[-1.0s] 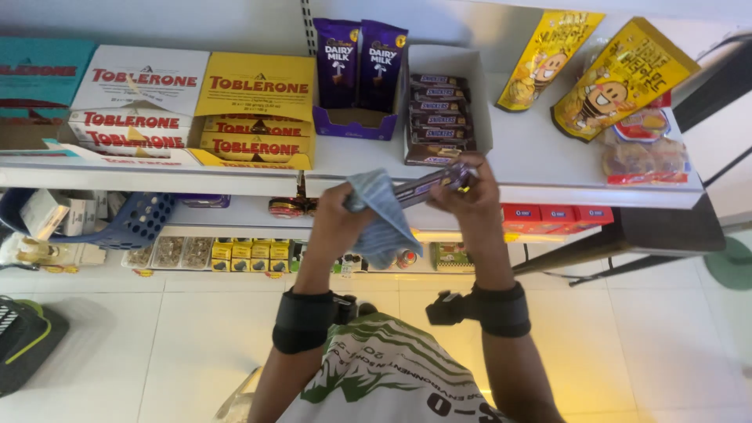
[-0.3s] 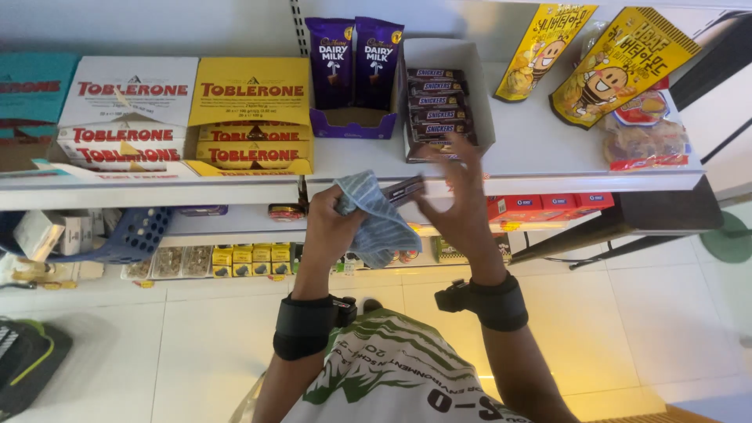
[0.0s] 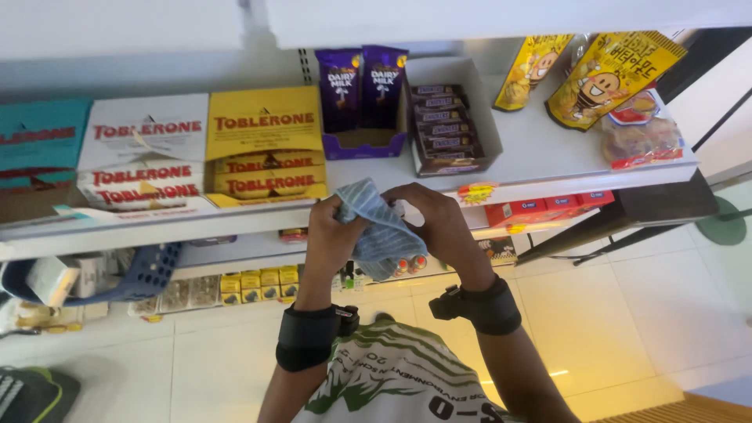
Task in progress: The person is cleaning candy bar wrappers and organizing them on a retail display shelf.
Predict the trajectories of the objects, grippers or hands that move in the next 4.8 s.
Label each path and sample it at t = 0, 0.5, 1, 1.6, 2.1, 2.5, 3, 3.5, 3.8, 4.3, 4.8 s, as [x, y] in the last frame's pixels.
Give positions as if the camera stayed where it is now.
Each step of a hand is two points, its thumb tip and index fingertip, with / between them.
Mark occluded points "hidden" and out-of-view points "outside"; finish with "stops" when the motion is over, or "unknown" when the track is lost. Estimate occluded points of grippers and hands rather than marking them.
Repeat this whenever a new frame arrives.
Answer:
blue striped cloth: [378, 228] [340, 201] [417, 183] [448, 163] [446, 172] [444, 175] [439, 184] stops
Snickers candy bar: [397, 209] [381, 177] [461, 153] [486, 130] [493, 139] [483, 148] [472, 152] [459, 148] stops
left hand: [374, 213]/[370, 202] [341, 199]/[334, 170] [411, 167]/[407, 154] [439, 146]/[433, 130] [449, 166]/[437, 143] [440, 160]/[431, 151] [439, 169]/[430, 155] [433, 169]/[423, 158] [436, 165]/[427, 150] stops
right hand: [392, 225]/[388, 195] [387, 189]/[396, 161] [471, 160]/[480, 137] [476, 140]/[483, 119] [493, 135]/[501, 123] [482, 149]/[489, 135] [470, 151]/[479, 144] [452, 157]/[468, 168] [458, 155]/[461, 158] [450, 162]/[462, 164] [456, 171]/[453, 173]

